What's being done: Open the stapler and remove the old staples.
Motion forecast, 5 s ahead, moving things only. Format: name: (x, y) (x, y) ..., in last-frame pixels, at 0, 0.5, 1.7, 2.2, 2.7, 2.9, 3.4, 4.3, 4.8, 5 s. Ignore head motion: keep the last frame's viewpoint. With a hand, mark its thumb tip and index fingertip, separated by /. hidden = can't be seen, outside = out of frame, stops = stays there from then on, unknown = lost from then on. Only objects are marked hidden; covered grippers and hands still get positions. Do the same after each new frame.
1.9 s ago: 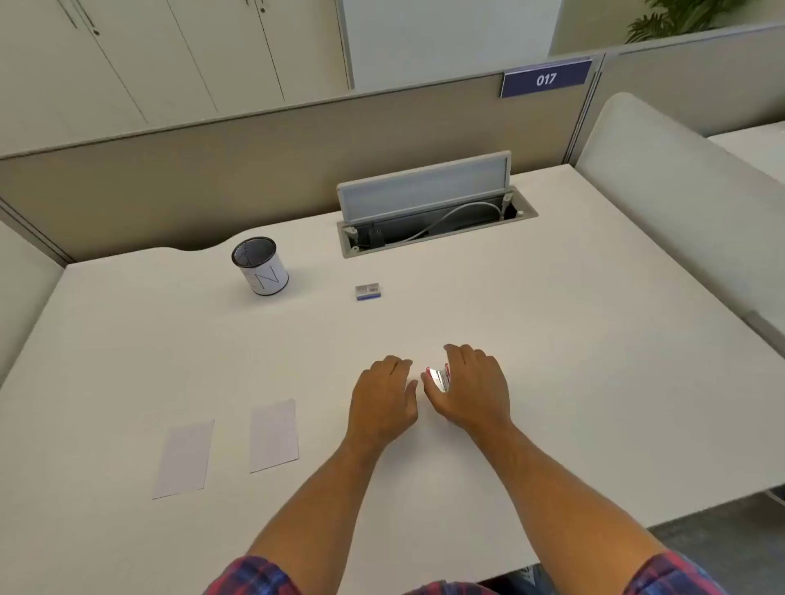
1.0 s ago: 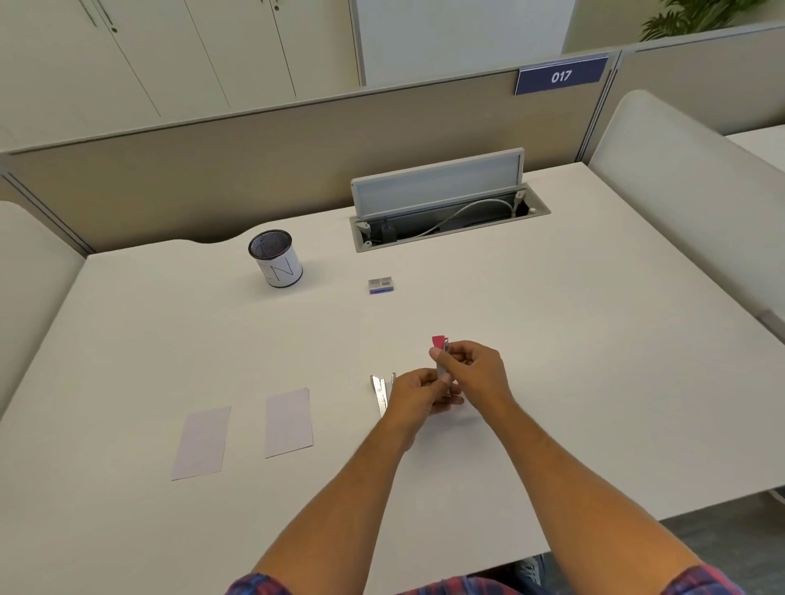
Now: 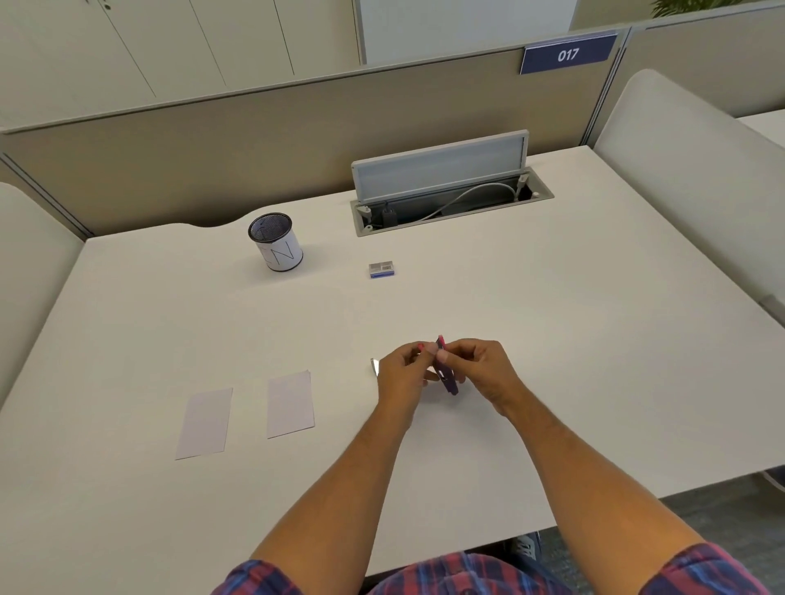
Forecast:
pink and metal stapler: (444, 368) (441, 350) (456, 340) (444, 348) (420, 321) (412, 309) (387, 313) (366, 326) (364, 311) (365, 304)
left hand: (436, 344)/(439, 348) (430, 337)/(438, 343) (447, 340)/(456, 336) (438, 357)/(457, 337) (426, 323)/(420, 318) (411, 300)/(399, 308) (378, 326)/(387, 315) (370, 335)/(361, 342) (365, 325)/(363, 323) (369, 322)/(373, 320)
right hand: (439, 351)/(435, 356) (443, 324)/(436, 326) (473, 319)/(451, 330) (462, 329)/(449, 344) (434, 304)/(425, 318) (419, 291)/(412, 307) (411, 298)/(408, 299) (385, 315)/(374, 313) (387, 301)/(377, 293) (380, 285)/(370, 277)

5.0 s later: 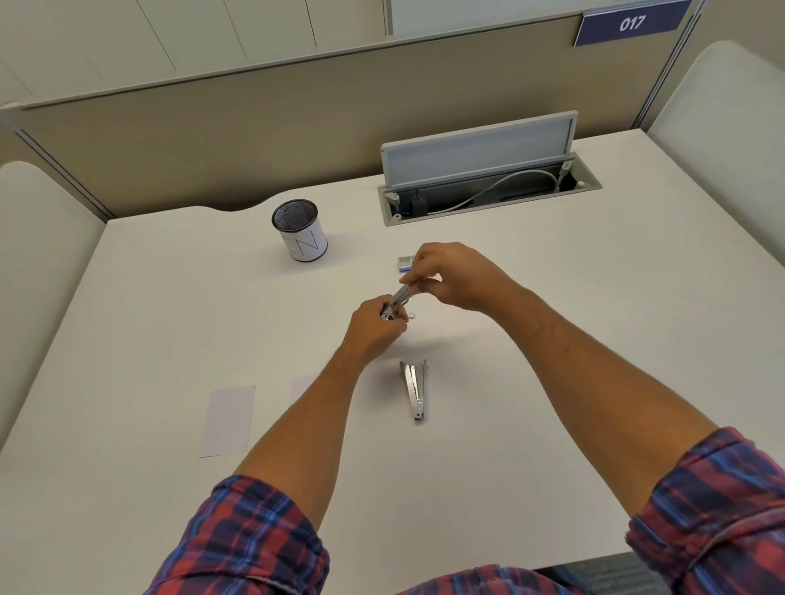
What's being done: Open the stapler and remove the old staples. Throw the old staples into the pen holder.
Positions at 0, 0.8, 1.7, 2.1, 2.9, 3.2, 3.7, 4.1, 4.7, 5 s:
pink and metal stapler: (395, 303) (408, 339) (403, 347) stops
short piece of old staples: (412, 317) (412, 317) hidden hidden (320, 220) hidden hidden hidden hidden hidden
left hand: (400, 324)/(404, 321) (403, 341)/(406, 341) (411, 316)/(410, 319) (400, 316)/(406, 315) (310, 255)/(288, 222) (302, 256)/(283, 220) (309, 255)/(286, 221) (312, 250)/(295, 220) (372, 262)/(369, 246) (405, 275)/(394, 248)
right hand: (414, 286)/(403, 276) (454, 339)/(444, 332) (430, 316)/(432, 307) (412, 317)/(411, 318) (333, 228)/(331, 227) (311, 208)/(305, 207) (297, 214)/(294, 211) (301, 209)/(301, 203) (381, 247)/(379, 244) (415, 266)/(421, 249)

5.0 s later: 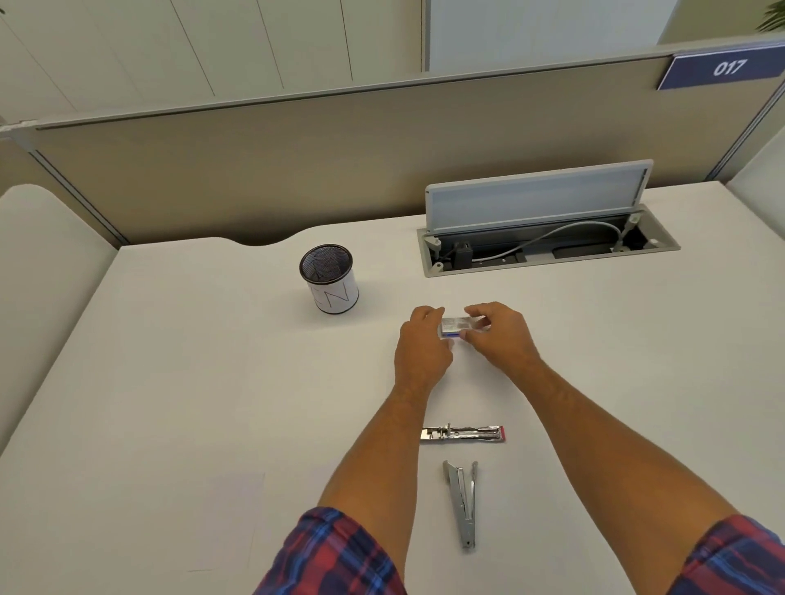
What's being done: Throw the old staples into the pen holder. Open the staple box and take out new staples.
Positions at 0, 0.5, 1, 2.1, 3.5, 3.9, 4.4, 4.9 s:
small blue and white staple box: (456, 326) (452, 324) (444, 325) (441, 327) (439, 326) stops
left hand: (450, 342)/(438, 308) (441, 337)/(443, 316) (429, 339)/(437, 317) stops
right hand: (463, 332)/(469, 310) (458, 338)/(458, 310) (464, 333)/(463, 316) (465, 324)/(469, 326) (461, 328)/(463, 318) (464, 329)/(463, 316) (463, 327)/(463, 320) (456, 329)/(454, 321)

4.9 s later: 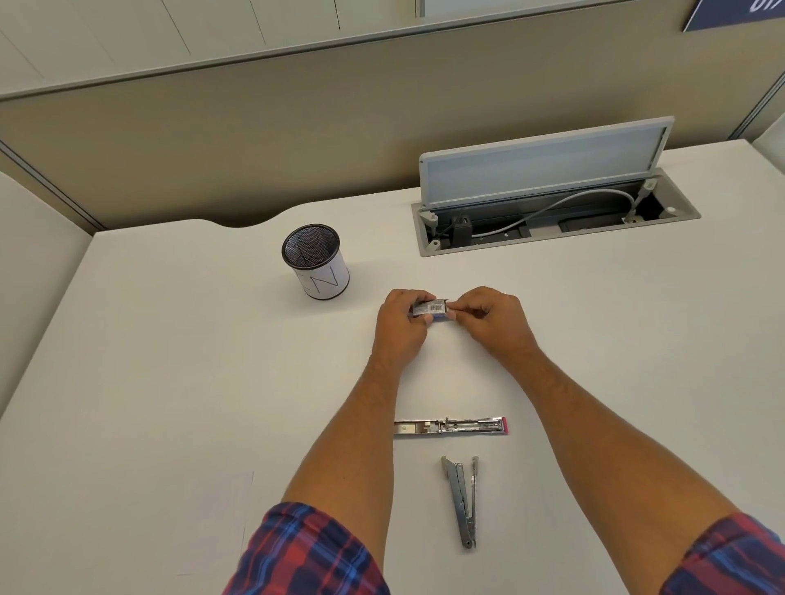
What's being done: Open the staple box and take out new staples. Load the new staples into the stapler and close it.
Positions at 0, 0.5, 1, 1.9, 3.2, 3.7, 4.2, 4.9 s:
strip of new staples: (473, 314) (469, 317) (470, 313) (472, 305) (471, 389) (458, 418) (458, 428) (460, 427)
left hand: (424, 319)/(429, 300) (421, 318)/(423, 297) (425, 315)/(421, 294) (467, 327)/(476, 318) (464, 398)/(473, 393) (451, 439)/(446, 410) (409, 446)/(440, 418) (396, 447)/(432, 423)
right hand: (454, 313)/(452, 304) (453, 314)/(445, 303) (458, 310)/(449, 304) (483, 311)/(479, 314) (480, 391)/(478, 391) (465, 431)/(471, 417) (468, 436)/(472, 427) (486, 435)/(480, 423)

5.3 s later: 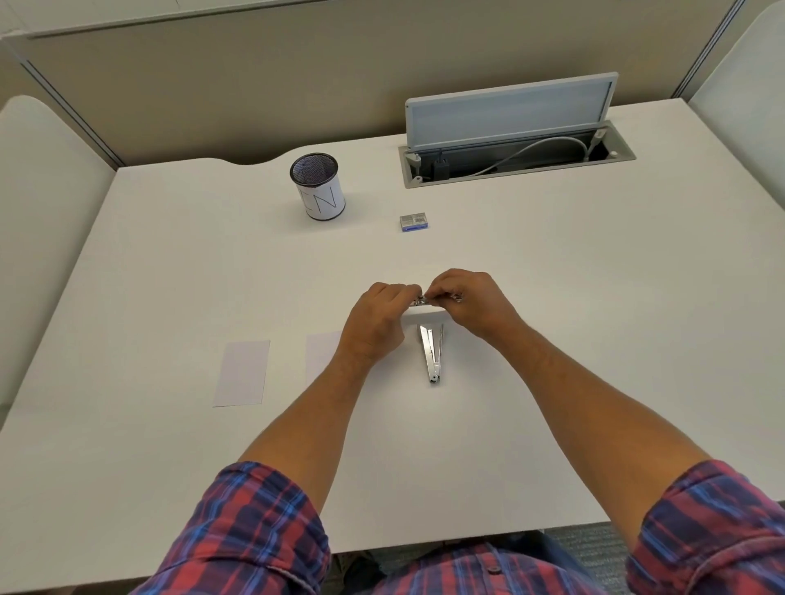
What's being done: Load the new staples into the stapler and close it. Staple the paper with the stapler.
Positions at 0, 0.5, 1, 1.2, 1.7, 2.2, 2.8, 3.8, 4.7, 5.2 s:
pink and metal stapler: (420, 302) (418, 300) (417, 298) (419, 297) (418, 297) (417, 295) (439, 285) (440, 283) (423, 274) (364, 324)
small white paper: (320, 352) (320, 352) (320, 352) (320, 352) (320, 352) (320, 352) (320, 352) (320, 352) (320, 352) (331, 371)
left hand: (386, 314)/(410, 296) (386, 314)/(410, 297) (387, 311)/(410, 294) (387, 312)/(409, 292) (390, 310)/(411, 293) (391, 307)/(411, 289) (389, 301)/(424, 276) (442, 308)/(439, 293) (358, 317)/(359, 305) (336, 351)/(329, 324)
right hand: (437, 302)/(431, 298) (434, 299)/(428, 297) (434, 297)/(428, 294) (437, 295)/(429, 291) (432, 297)/(426, 296) (436, 305)/(427, 294) (459, 298)/(460, 268) (437, 290)/(439, 263) (397, 272)/(418, 277) (352, 347)/(366, 328)

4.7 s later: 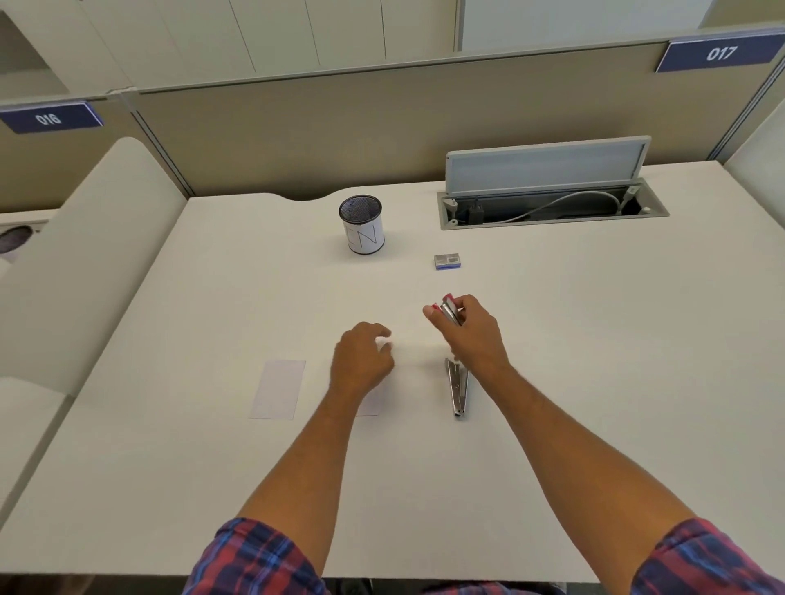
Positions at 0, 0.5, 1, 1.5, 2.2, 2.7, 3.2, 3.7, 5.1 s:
pink and metal stapler: (451, 312) (392, 354) (397, 339) (413, 344) (436, 321) (429, 332) (434, 325) (428, 320) (415, 337)
small white paper: (370, 399) (345, 404) (337, 378) (354, 372) (353, 373) (354, 381) (360, 366) (343, 340) (320, 344)
left hand: (388, 347)/(389, 336) (364, 378)/(360, 352) (373, 357)/(360, 334) (377, 364)/(385, 351) (385, 354)/(380, 341) (388, 353)/(384, 338) (388, 340)/(392, 347) (375, 329)/(378, 333) (372, 316)/(377, 324)
right hand: (428, 307)/(447, 314) (379, 376)/(394, 358) (388, 351)/(395, 350) (413, 349)/(408, 338) (413, 320)/(417, 330) (400, 341)/(426, 348) (404, 335)/(429, 340) (411, 307)/(415, 331) (396, 327)/(398, 331)

